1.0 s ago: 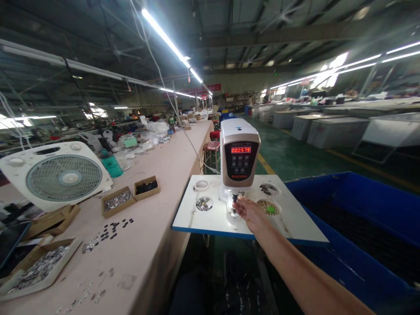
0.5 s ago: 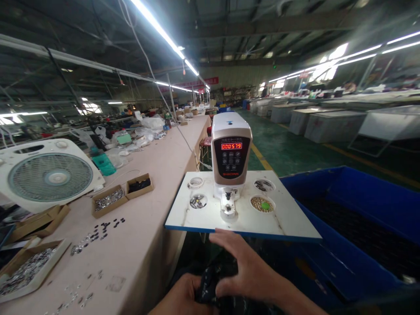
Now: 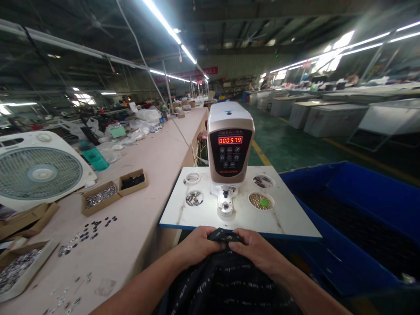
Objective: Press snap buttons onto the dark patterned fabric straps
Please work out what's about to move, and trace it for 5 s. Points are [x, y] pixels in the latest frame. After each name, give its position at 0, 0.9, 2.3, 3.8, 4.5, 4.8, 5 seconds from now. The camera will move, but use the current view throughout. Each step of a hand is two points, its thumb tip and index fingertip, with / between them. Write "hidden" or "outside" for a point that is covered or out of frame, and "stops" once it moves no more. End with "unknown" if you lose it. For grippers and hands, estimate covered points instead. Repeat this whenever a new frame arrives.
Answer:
dark patterned fabric piece: [224, 276] [223, 237] [229, 241] [368, 223] hidden hidden hidden
left hand: [228, 250]/[226, 248] [225, 206]/[224, 208] [221, 202]/[219, 205] unknown
right hand: [229, 243]/[227, 245] [229, 198]/[228, 199] [229, 198]/[227, 198] unknown

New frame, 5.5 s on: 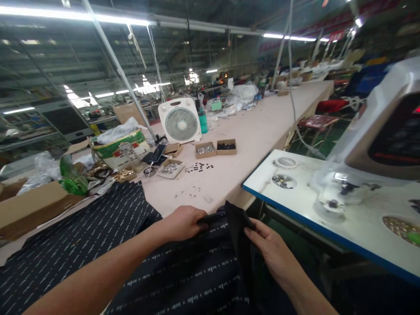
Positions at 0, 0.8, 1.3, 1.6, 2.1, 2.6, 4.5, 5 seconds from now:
dark patterned fabric piece: [194, 267] [225, 261] [210, 263] [216, 262] [214, 255] [213, 251] hidden [236, 290]
left hand: [206, 226]/[205, 223] [210, 226]/[218, 229] [220, 244]/[223, 241] [216, 244]/[222, 241] [221, 225]/[225, 230] [218, 223]/[224, 228] unknown
right hand: [248, 224]/[240, 217] [232, 224]/[228, 227] [235, 220]/[235, 224] [229, 221]/[230, 223] [225, 221]/[224, 216] [224, 224]/[219, 210] [206, 174]/[208, 177] [239, 252]/[240, 248]

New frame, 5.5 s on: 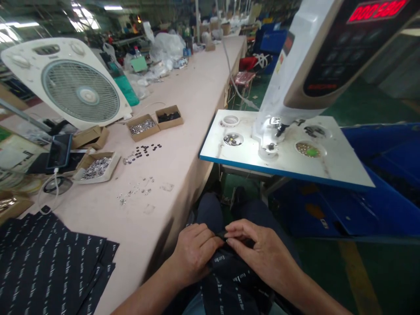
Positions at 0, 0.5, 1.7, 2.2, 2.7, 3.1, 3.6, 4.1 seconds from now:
dark patterned fabric piece: [230, 282] [225, 280] [213, 277] [214, 275] [214, 276] [215, 277] [214, 276] [215, 271]
left hand: [221, 250]/[223, 246] [215, 246]/[220, 244] [218, 251]/[214, 248] [218, 249]/[212, 246] [215, 248]/[211, 245] [216, 248]/[211, 245] [216, 246]/[210, 244] [215, 244]/[210, 243]
right hand: [231, 239]/[224, 232] [228, 239]/[218, 239] [223, 242]/[210, 226] [221, 243]/[210, 224] [223, 247]/[212, 224] [226, 242]/[212, 221] [225, 243]/[211, 227] [220, 237]/[215, 222]

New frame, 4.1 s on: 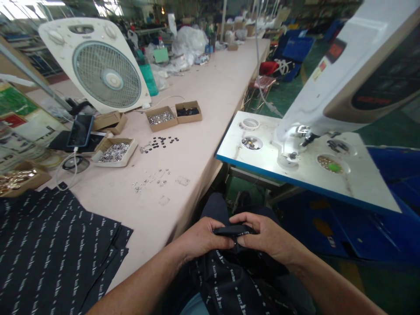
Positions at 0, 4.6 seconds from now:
dark patterned fabric piece: [231, 273] [262, 205]
left hand: [232, 246]/[225, 244] [265, 219]/[251, 215]
right hand: [239, 240]/[231, 224] [270, 219]/[263, 184]

